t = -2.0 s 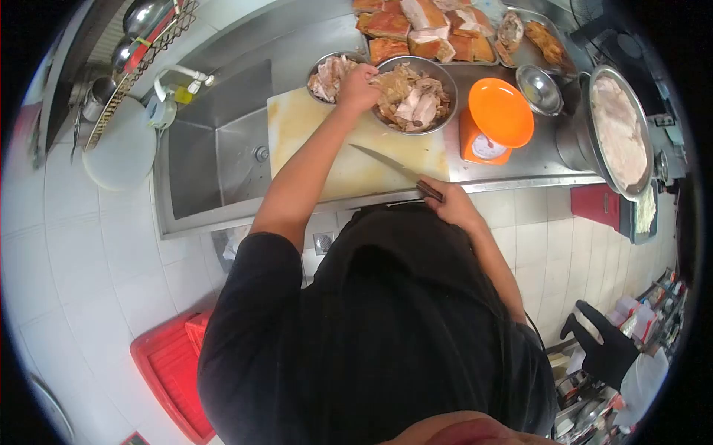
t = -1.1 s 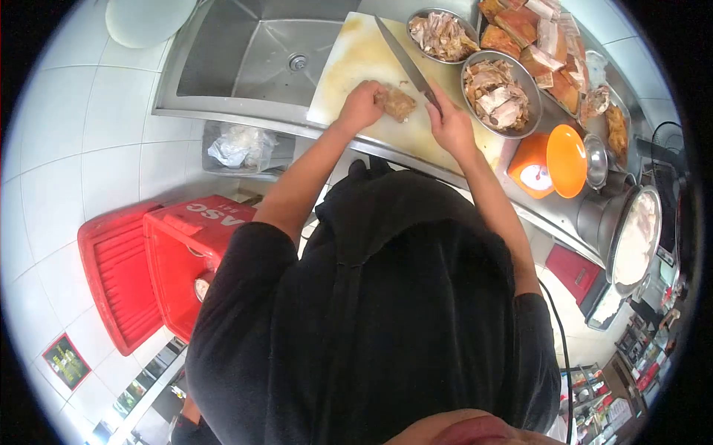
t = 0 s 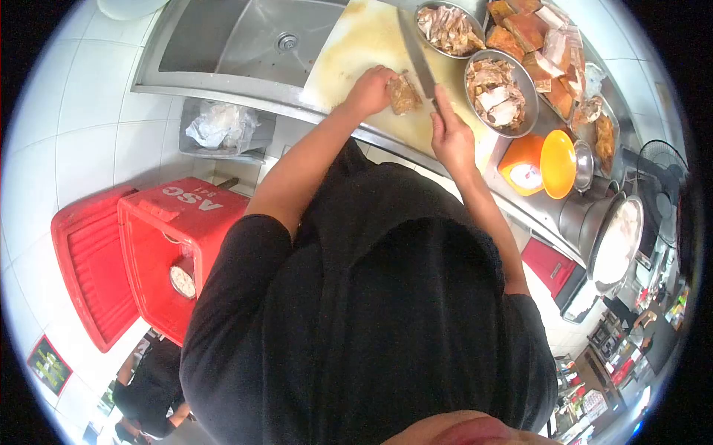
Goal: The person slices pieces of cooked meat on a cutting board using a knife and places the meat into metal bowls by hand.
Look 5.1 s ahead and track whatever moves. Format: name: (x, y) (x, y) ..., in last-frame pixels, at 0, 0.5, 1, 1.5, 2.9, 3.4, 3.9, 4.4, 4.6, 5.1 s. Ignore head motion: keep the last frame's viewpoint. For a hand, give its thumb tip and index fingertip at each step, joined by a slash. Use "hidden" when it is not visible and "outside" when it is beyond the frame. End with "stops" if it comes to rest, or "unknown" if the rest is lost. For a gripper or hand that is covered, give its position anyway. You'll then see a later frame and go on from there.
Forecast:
large kitchen knife with dark handle: (420, 63) (408, 74) (406, 77) (415, 60) (409, 64) (408, 65) (412, 64) (395, 71) (402, 69) (420, 84)
left hand: (387, 86)/(395, 78) (388, 88)/(394, 81) (387, 84)/(392, 78) (386, 85)/(389, 79) (379, 102)/(382, 95) (378, 107)/(380, 101) (375, 104)/(377, 98) stops
right hand: (434, 116)/(438, 86) (427, 119)/(424, 93) (424, 123)/(422, 94) (428, 117)/(432, 87) (415, 130)/(421, 96) (412, 126)/(419, 92) (407, 124)/(416, 88) (406, 123)/(413, 87) (405, 122)/(413, 85) (427, 131)/(433, 95)

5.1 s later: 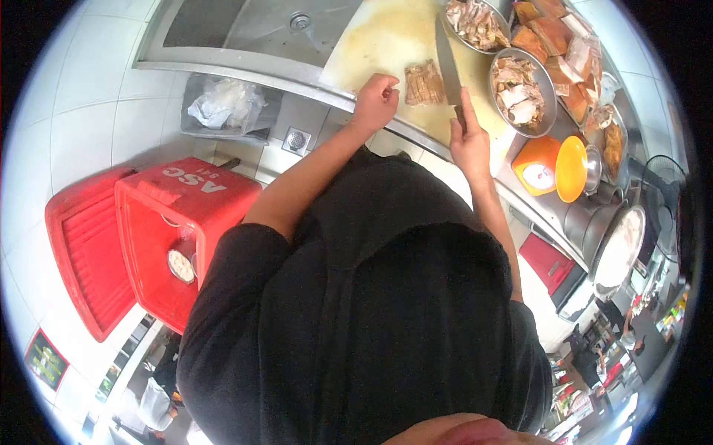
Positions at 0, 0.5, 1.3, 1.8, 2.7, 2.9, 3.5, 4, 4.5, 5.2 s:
large kitchen knife with dark handle: (450, 76) (436, 86) (449, 91) (483, 117) (423, 95) (445, 94) (467, 122) (438, 100) (506, 47) (528, 111)
browned piece of cooked meat: (424, 85) (417, 88) (424, 87) (439, 88) (429, 77) (425, 82) (424, 84) (439, 79) (510, 24) (502, 27)
left hand: (397, 93)/(397, 83) (403, 97)/(411, 89) (396, 98)/(407, 83) (411, 89)/(422, 74) (381, 82)/(386, 70) (377, 83)/(384, 69) (405, 88)/(423, 73) (418, 81)/(443, 71) (476, 20)/(515, 21) (473, 21)/(507, 32)
right hand: (452, 123)/(462, 88) (456, 120)/(456, 103) (466, 127)/(465, 110) (485, 155)/(496, 134) (440, 135)/(446, 116) (461, 134)/(466, 118) (466, 160)/(472, 147) (448, 137)/(453, 122) (517, 73)/(515, 62) (535, 154)/(530, 136)

